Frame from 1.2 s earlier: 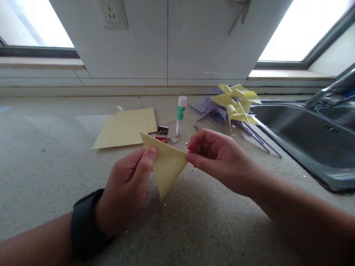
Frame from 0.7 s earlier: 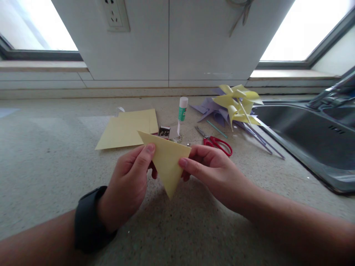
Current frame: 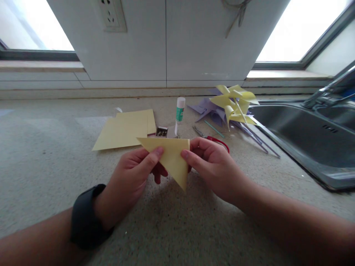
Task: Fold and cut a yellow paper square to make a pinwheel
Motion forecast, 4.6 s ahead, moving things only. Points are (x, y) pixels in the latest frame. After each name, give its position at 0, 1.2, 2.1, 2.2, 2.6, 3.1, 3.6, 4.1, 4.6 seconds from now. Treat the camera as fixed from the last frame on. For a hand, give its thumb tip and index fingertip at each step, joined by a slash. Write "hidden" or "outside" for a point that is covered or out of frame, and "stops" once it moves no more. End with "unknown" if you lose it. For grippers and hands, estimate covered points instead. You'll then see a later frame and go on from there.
folded yellow paper triangle: (172, 157) (169, 138) (185, 162) (188, 164) (194, 176) (196, 177) (198, 179) (196, 185) (200, 188)
left hand: (164, 148)/(168, 162) (151, 140)/(157, 144) (171, 154)/(173, 155) (173, 159)/(175, 159) (180, 170)/(188, 168) (180, 173)/(188, 172) (183, 175)/(189, 178) (180, 173)/(188, 174) (182, 180)/(192, 180)
right hand: (178, 151)/(180, 155) (184, 151)/(186, 153) (193, 137)/(190, 143) (193, 139)/(191, 146) (188, 146)/(189, 152) (190, 145)/(192, 154) (194, 145)/(195, 151) (202, 142)/(193, 141) (197, 142)/(188, 143)

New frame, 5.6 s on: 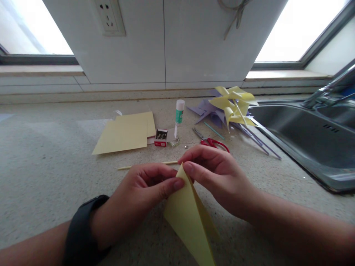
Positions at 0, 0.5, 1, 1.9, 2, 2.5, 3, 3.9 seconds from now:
folded yellow paper triangle: (190, 216) (191, 214) (191, 215) (168, 167) (170, 157) (185, 153) (187, 153) (188, 154)
left hand: (184, 182)/(186, 184) (185, 182)/(188, 184) (187, 182)/(187, 187) (157, 147)/(158, 154) (154, 144)/(155, 150) (166, 158)/(164, 161) (168, 159)/(166, 160) (159, 152)/(165, 157)
right hand: (179, 168)/(180, 168) (179, 172)/(184, 176) (178, 171)/(185, 177) (179, 175)/(179, 172) (183, 159)/(183, 158) (204, 134)/(205, 143) (206, 133)/(205, 143) (210, 129)/(213, 143)

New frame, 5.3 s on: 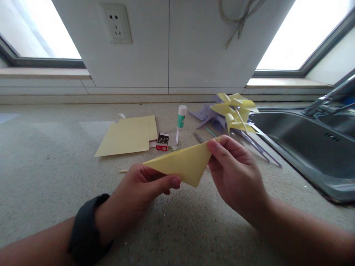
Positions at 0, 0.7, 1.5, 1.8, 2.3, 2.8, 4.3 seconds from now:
folded yellow paper triangle: (185, 163) (177, 163) (183, 159) (186, 157) (189, 158) (193, 159) (193, 164)
left hand: (181, 177)/(180, 182) (189, 182)/(187, 178) (175, 160)/(184, 177) (164, 153)/(173, 158) (163, 154)/(171, 163) (175, 169)/(170, 157) (181, 175)/(178, 187)
right hand: (209, 141)/(211, 155) (202, 142)/(202, 157) (206, 140)/(205, 153) (209, 136)/(208, 149) (208, 136)/(208, 148) (207, 133)/(210, 146) (202, 137)/(203, 150)

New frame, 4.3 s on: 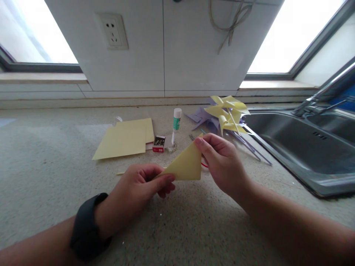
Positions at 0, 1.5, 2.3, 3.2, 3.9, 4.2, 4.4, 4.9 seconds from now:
folded yellow paper triangle: (186, 164) (167, 193) (183, 183) (185, 195) (186, 201) (190, 214) (189, 218) (192, 220)
left hand: (175, 176)/(172, 187) (165, 166)/(170, 171) (174, 178)/(168, 200) (168, 178)/(167, 185) (178, 206)/(180, 188) (184, 224)/(186, 192) (185, 231)/(192, 199) (190, 253)/(190, 201)
right hand: (194, 139)/(196, 151) (178, 189)/(195, 198) (178, 160)/(192, 172) (176, 173)/(195, 177) (182, 178)/(191, 176) (189, 190)/(194, 191) (199, 215)/(195, 219) (204, 241)/(192, 200)

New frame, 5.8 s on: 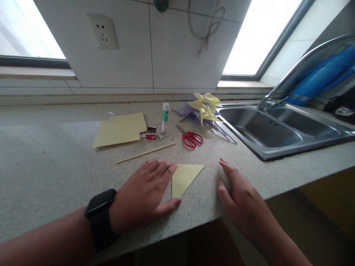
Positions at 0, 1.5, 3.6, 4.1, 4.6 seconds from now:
folded yellow paper triangle: (184, 177) (184, 171) (152, 148) (153, 148) (154, 151)
red-handled scissors: (190, 137) (190, 137) hidden (209, 146) (210, 145)
left hand: (182, 201)/(178, 167) (178, 193)/(180, 169) (155, 156)/(157, 158) (155, 155)/(160, 155) (156, 157)/(161, 157)
right hand: (220, 183)/(217, 163) (197, 178)/(194, 180) unknown

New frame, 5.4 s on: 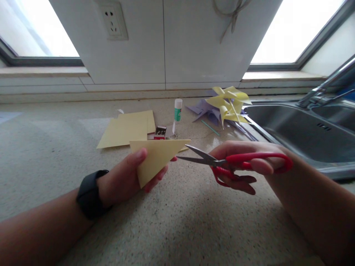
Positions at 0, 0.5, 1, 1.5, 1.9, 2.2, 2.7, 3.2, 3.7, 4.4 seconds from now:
folded yellow paper triangle: (155, 157) (149, 148) (148, 148) (146, 145) (145, 143) (145, 144) (147, 144) (153, 151) (164, 161) (166, 177)
red-handled scissors: (230, 163) (215, 158) (212, 157) (213, 156) (211, 155) (211, 154) (211, 154) (227, 151) (245, 154) (249, 167)
left hand: (143, 147)/(169, 158) (131, 127)/(168, 152) (132, 127)/(164, 152) (136, 129)/(165, 145) (129, 127)/(165, 145) (134, 127)/(165, 145) (135, 128)/(167, 146) (126, 129)/(170, 154) (164, 169)/(175, 166) (169, 187)/(180, 184)
right hand: (256, 167)/(240, 184) (237, 156)/(232, 184) (237, 155)/(217, 183) (235, 153)/(218, 182) (231, 151)/(215, 180) (234, 151)/(218, 181) (237, 149)/(217, 187) (251, 139)/(222, 173) (269, 151)/(231, 169) (304, 170)/(249, 183)

